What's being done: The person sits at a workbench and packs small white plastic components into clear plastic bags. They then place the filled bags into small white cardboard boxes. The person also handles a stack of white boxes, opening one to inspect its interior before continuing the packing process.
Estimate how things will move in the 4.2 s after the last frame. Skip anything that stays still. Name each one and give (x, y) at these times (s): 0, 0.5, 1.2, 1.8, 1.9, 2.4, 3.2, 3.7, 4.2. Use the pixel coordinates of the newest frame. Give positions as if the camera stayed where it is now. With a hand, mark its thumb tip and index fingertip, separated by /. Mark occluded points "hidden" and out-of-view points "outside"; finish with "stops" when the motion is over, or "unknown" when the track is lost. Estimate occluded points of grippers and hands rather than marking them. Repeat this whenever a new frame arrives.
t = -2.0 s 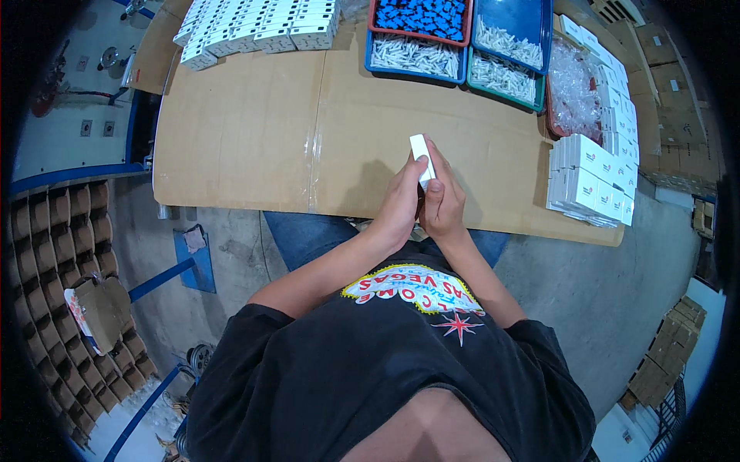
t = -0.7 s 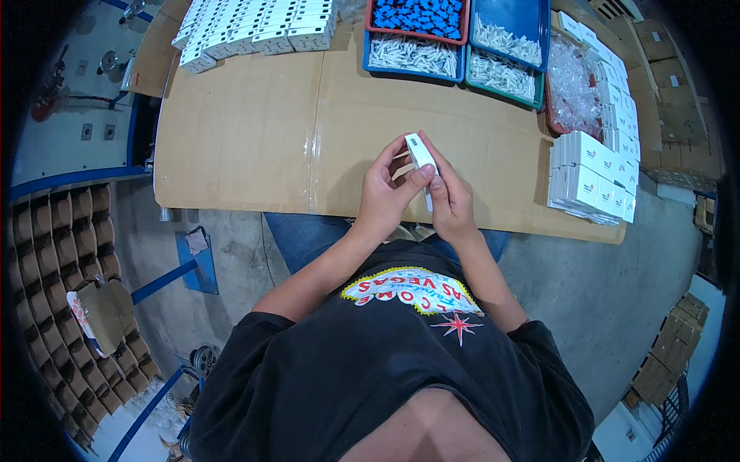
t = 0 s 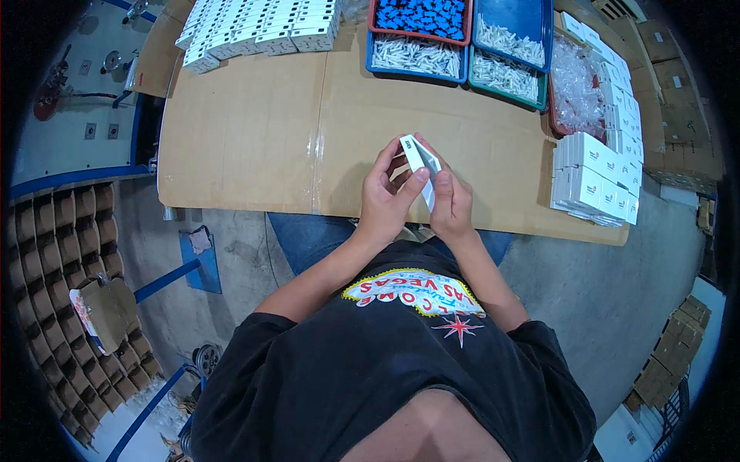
white square device base: (415, 163) (422, 162) (416, 168) (417, 171) (415, 170) (421, 153) (428, 157) (411, 154) (408, 149)
white square cover plate: (427, 164) (426, 167) (426, 171) (426, 170) (425, 169) (429, 152) (440, 153) (424, 154) (418, 150)
left hand: (428, 172)/(404, 137) (436, 196)/(411, 126) (404, 146)/(435, 152) (408, 152)/(435, 158) (407, 152)/(435, 159) (432, 178)/(407, 120) (440, 198)/(415, 125) (412, 158)/(412, 138) (410, 152)/(421, 151)
right hand: (437, 174)/(425, 142) (436, 165)/(428, 138) (417, 183)/(423, 144) (426, 182)/(426, 148) (425, 183)/(423, 148) (447, 164)/(436, 139) (441, 171)/(441, 131) (428, 182)/(427, 138) (423, 175)/(423, 144)

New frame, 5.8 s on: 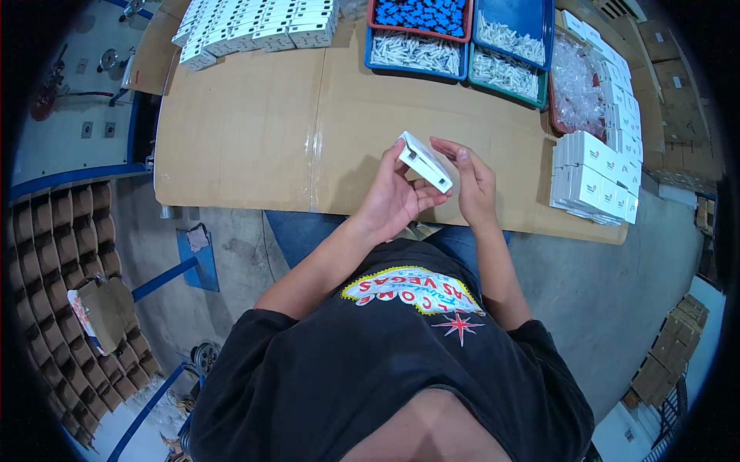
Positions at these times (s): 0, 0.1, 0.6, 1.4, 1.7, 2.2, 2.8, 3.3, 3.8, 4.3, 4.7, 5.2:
white square device base: (423, 165) (423, 164) (427, 151) (411, 153) (428, 154) (413, 147) (399, 149) (401, 164) (408, 169) (407, 163) (406, 164) (406, 157)
white square cover plate: (429, 157) (429, 156) (434, 160) (424, 161) (438, 150) (427, 149) (412, 149) (414, 159) (411, 166) (411, 160) (410, 161) (409, 153)
left hand: (399, 140)/(431, 153) (404, 145)/(427, 151) (428, 173)/(411, 130) (413, 158)/(421, 143) (436, 187)/(407, 121) (421, 192)/(389, 114) (404, 184)/(383, 115) (391, 140)/(407, 135) (395, 162)/(392, 145) (401, 180)/(390, 148) (402, 182)/(389, 150) (371, 148)/(380, 144)
right hand: (461, 149)/(439, 141) (457, 151)/(438, 142) (425, 168)/(430, 131) (423, 177)/(423, 139) (430, 170)/(437, 133) (420, 177)/(418, 128) (427, 173)/(412, 127) (411, 188)/(417, 149) (409, 192)/(411, 158) (410, 186)/(416, 154) (411, 187)/(421, 151) (409, 183)/(426, 141)

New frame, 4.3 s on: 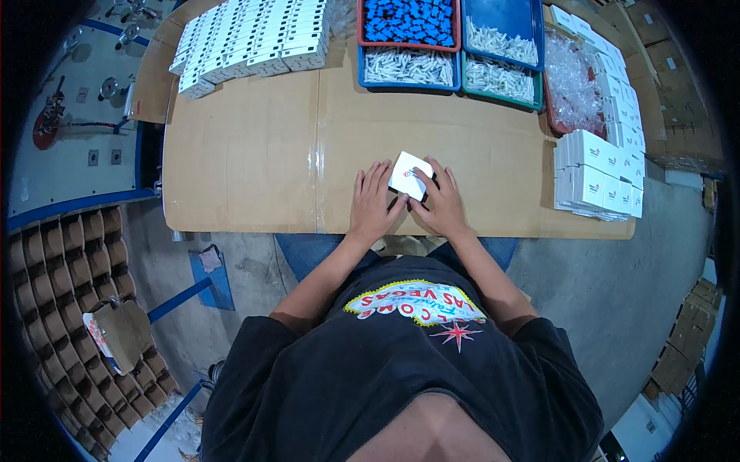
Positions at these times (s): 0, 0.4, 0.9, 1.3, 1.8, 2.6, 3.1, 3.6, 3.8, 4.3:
white square device base: (408, 179) (408, 180) (406, 174) (393, 181) (400, 181) (398, 181) (406, 181) (394, 175) (388, 180) (398, 182)
left hand: (404, 196)/(390, 165) (405, 198)/(389, 167) (371, 167)/(380, 162) (391, 169)/(401, 162) (408, 179)/(390, 146) (407, 184)/(392, 151) (413, 193)/(395, 148) (378, 170)/(404, 167) (381, 166)/(406, 168) (392, 169)/(417, 168)
right hand: (413, 201)/(416, 169) (414, 202)/(421, 166) (411, 200)/(424, 157) (400, 214)/(407, 165) (410, 202)/(408, 166) (415, 198)/(409, 168) (418, 205)/(418, 159) (411, 207)/(411, 171) (405, 212)/(410, 167) (405, 209)/(410, 161)

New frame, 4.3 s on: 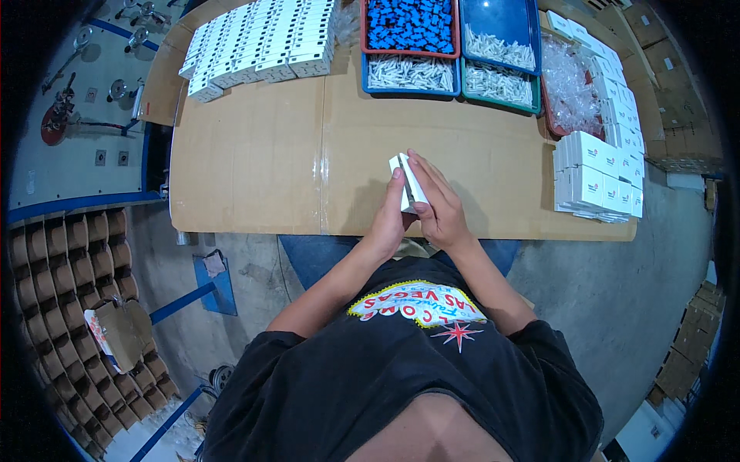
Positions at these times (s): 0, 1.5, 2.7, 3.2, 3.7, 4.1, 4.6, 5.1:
white square device base: (400, 181) (391, 180) (398, 163) stops
white square cover plate: (413, 180) (452, 179) (464, 168) stops
small clear plastic bag: hidden hidden hidden hidden hidden (583, 59) (602, 58) (516, 131)
left hand: (394, 169)/(419, 170) (399, 200)/(375, 157) (401, 192)/(372, 152) (399, 197)/(370, 156) (398, 200)/(369, 159) (396, 201)/(368, 161) (402, 200)/(372, 158) (440, 163)/(440, 153)
right hand: (407, 207)/(412, 161) (457, 180)/(455, 158) (495, 146)/(498, 133) (578, 83)/(581, 80) (593, 74)/(591, 62) (584, 69)/(581, 60) (608, 61)/(608, 62) (525, 148)/(528, 132)

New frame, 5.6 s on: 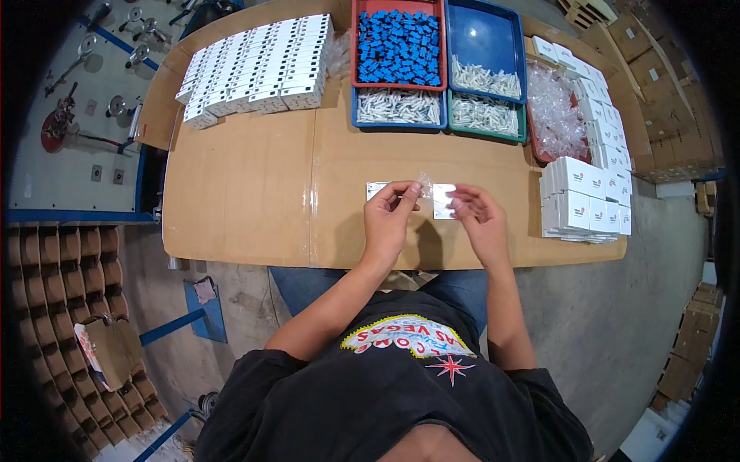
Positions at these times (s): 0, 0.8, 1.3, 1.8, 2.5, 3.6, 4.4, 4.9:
small clear plastic bag: (425, 188) (424, 195) (418, 197) (419, 199) (420, 197) (403, 206) (416, 212) (404, 208)
left hand: (416, 187)/(419, 186) (413, 197)/(417, 193) (409, 200)/(409, 200) (416, 203)/(418, 200) (417, 211)/(417, 207) (412, 205)/(413, 203) (404, 202)/(414, 206) (406, 205)/(404, 188)
right hand: (453, 203)/(453, 190) (444, 201)/(437, 201) (442, 209)/(443, 201) (422, 214)/(425, 202) (428, 212)/(431, 203) (424, 216)/(416, 215) stops

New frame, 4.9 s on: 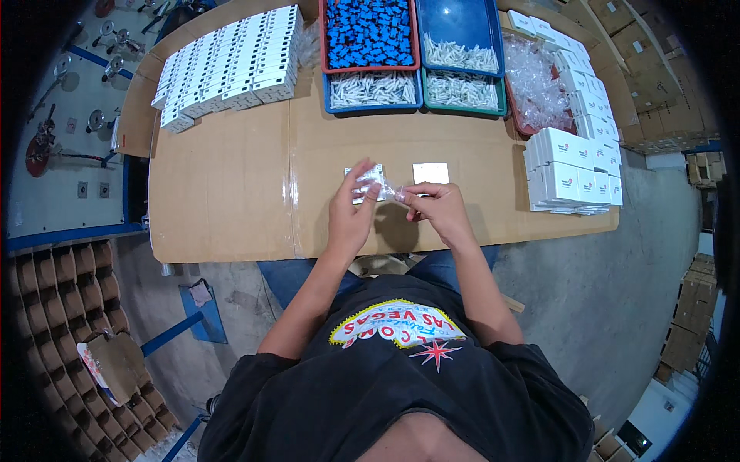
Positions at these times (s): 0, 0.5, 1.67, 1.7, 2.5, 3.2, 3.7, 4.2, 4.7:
small clear plastic bag: (384, 191) (383, 197) (361, 199) (358, 200) (358, 196) (364, 194) stops
small white plastic component: hidden hidden (469, 57) (469, 56) (432, 133) (372, 185) hidden hidden hidden
small white plastic component: hidden hidden hidden hidden hidden hidden (481, 102) (483, 108) (373, 189)
left hand: (385, 187)/(382, 170) (392, 207)/(387, 186) (365, 204)/(353, 191) (364, 204)/(353, 191) (366, 202)/(354, 188) stops
right hand: (403, 197)/(401, 195) (416, 177)/(412, 178) (464, 58)/(467, 57) (466, 55)/(469, 55) (435, 132)/(431, 129) (380, 180)/(375, 178) (473, 98)/(476, 93) (470, 106)/(472, 102) (380, 189)/(380, 185)

